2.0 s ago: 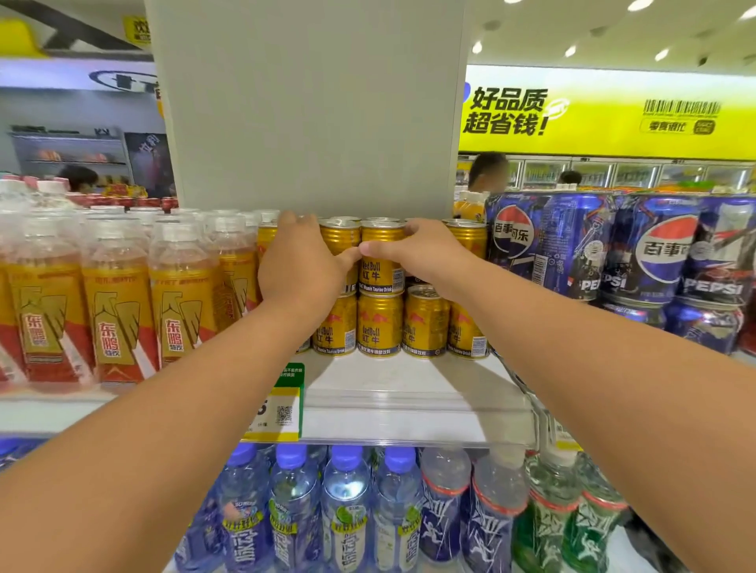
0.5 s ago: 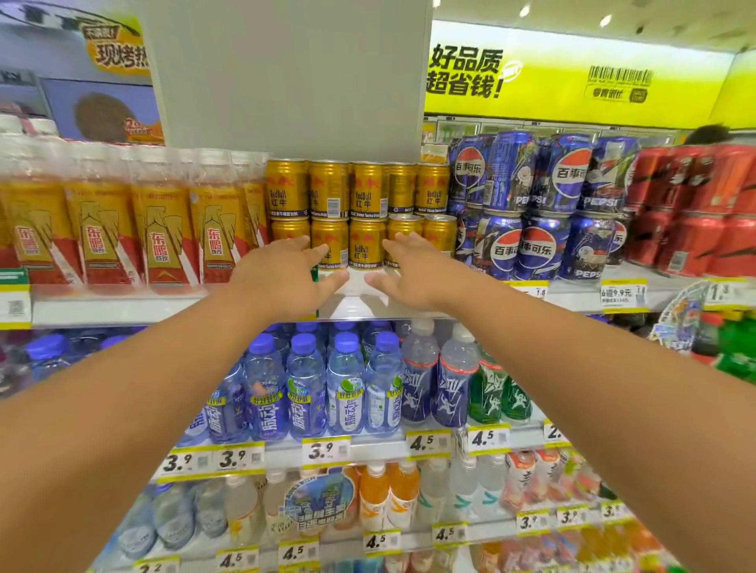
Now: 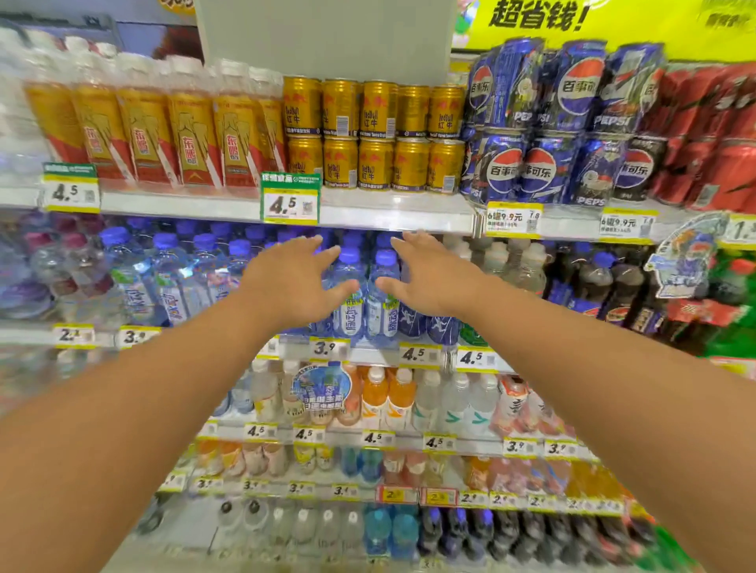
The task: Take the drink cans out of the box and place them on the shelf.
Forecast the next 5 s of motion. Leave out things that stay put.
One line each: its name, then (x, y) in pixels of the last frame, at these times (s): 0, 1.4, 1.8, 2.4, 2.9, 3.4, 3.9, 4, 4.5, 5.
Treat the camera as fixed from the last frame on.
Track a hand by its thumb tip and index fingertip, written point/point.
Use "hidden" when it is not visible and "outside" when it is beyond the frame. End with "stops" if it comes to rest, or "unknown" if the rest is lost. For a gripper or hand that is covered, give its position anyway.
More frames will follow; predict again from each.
gold Red Bull can: hidden outside outside outside outside outside outside outside (281, 474) (299, 335)
gold Red Bull can: hidden outside outside outside outside outside outside outside (308, 481) (341, 354)
left hand: (358, 281)/(337, 243) (282, 536)/(277, 500) outside/(285, 562) outside outside outside outside outside/(282, 572) (292, 484)/(284, 452) (312, 342)/(301, 317)
right hand: (378, 279)/(396, 234) (291, 533)/(304, 488) outside/(310, 547) outside outside outside outside outside (301, 496)/(315, 464) (339, 373)/(346, 343)

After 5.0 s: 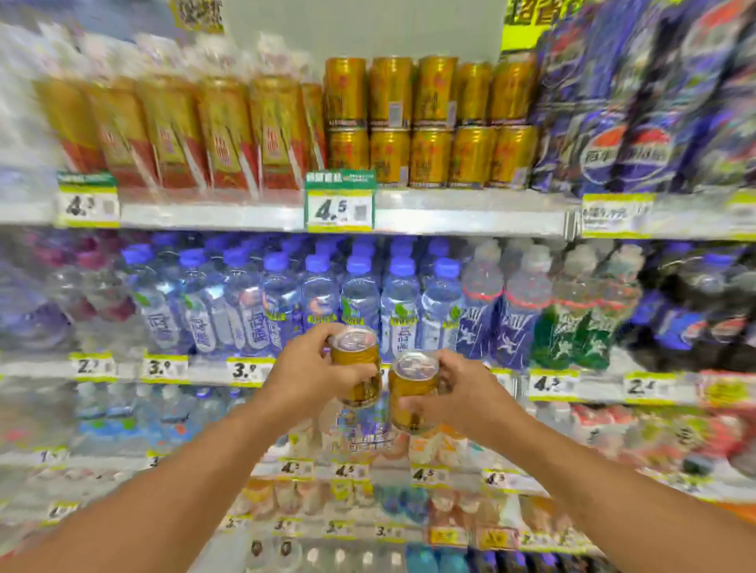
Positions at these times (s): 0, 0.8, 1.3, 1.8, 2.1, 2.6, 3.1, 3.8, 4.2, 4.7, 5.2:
gold Red Bull can: (356, 366) (388, 134) (413, 115) (407, 134) (410, 141) (426, 139) (463, 119) (528, 78) (527, 89) (527, 93) (524, 95)
gold Red Bull can: (415, 391) (460, 139) (499, 82) (479, 102) stops
left hand: (371, 374)/(356, 344) (421, 103)/(389, 91) (451, 75)/(417, 67) (440, 100)/(413, 89) (442, 108)/(413, 96) (458, 104)/(427, 99) (447, 117)/(413, 102) (430, 147)/(403, 126) (424, 148)/(400, 130) (423, 153)/(400, 141) (426, 157)/(403, 142)
right hand: (407, 412)/(412, 374) (445, 111)/(457, 105) (486, 45)/(502, 48) (467, 68)/(480, 64) (468, 70)/(488, 74) (422, 139)/(441, 124) (445, 96)/(484, 78) (512, 71)/(575, 46) (510, 89)/(568, 58) (521, 94)/(577, 55) (501, 118)/(558, 66)

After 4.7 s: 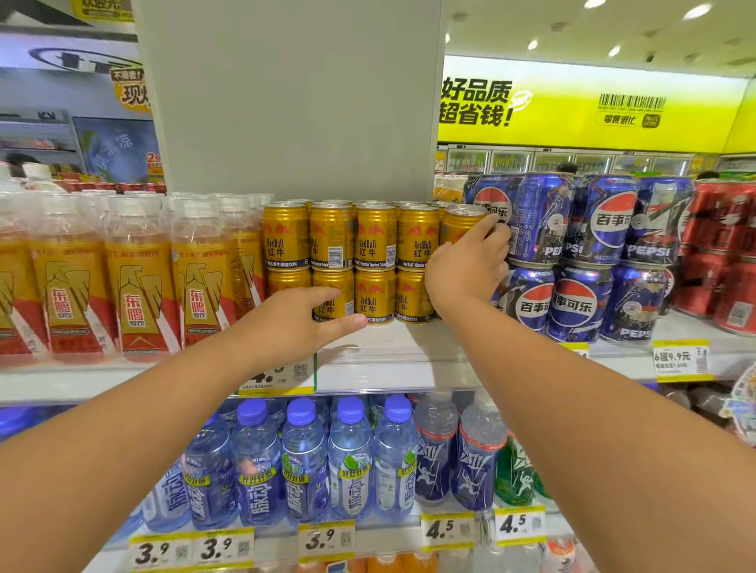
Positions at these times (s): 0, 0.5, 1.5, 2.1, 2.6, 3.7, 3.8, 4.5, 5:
left hand: (366, 318)/(343, 286) (370, 322)/(346, 288) (371, 371)/(353, 313) (425, 536)/(368, 417) outside/(309, 553) outside outside outside outside
right hand: (458, 242)/(504, 214) (441, 262)/(488, 221) (404, 352)/(418, 302) (447, 495)/(437, 404) outside/(382, 531) outside outside outside outside

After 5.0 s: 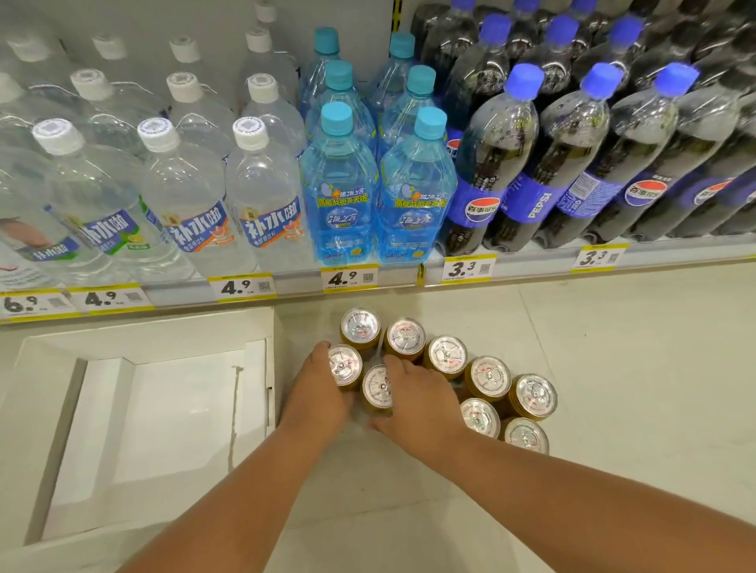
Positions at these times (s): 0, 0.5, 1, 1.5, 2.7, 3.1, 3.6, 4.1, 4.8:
gold Red Bull can: (379, 389) (390, 371) hidden hidden hidden hidden hidden hidden hidden
left hand: (361, 395)/(340, 351) (367, 375)/(337, 343) unknown
right hand: (361, 412)/(384, 363) (367, 397)/(393, 352) unknown

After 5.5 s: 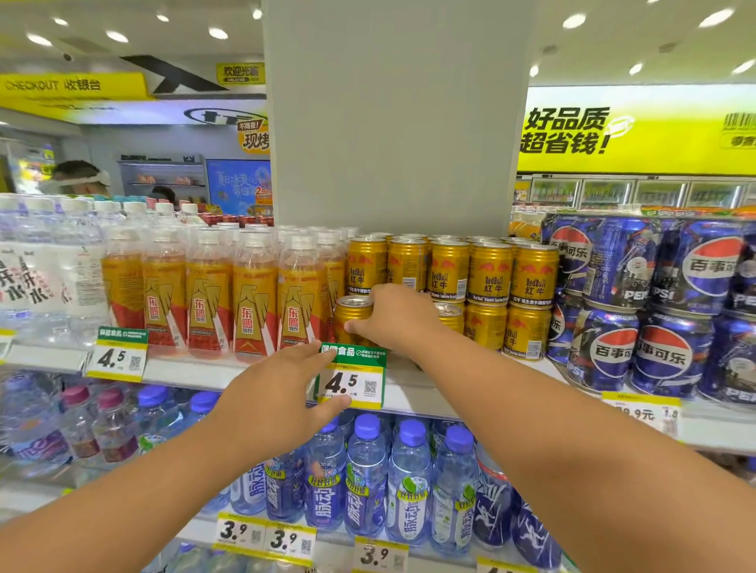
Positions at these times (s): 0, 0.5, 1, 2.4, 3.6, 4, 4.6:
gold Red Bull can: (446, 320) (443, 340) (404, 333) (480, 377) hidden hidden hidden
left hand: (352, 392)/(338, 335) (359, 392)/(342, 333) (356, 393)/(340, 333) outside outside outside outside
right hand: (342, 323)/(373, 312) (426, 341)/(446, 321) (389, 336)/(411, 323) outside outside outside outside

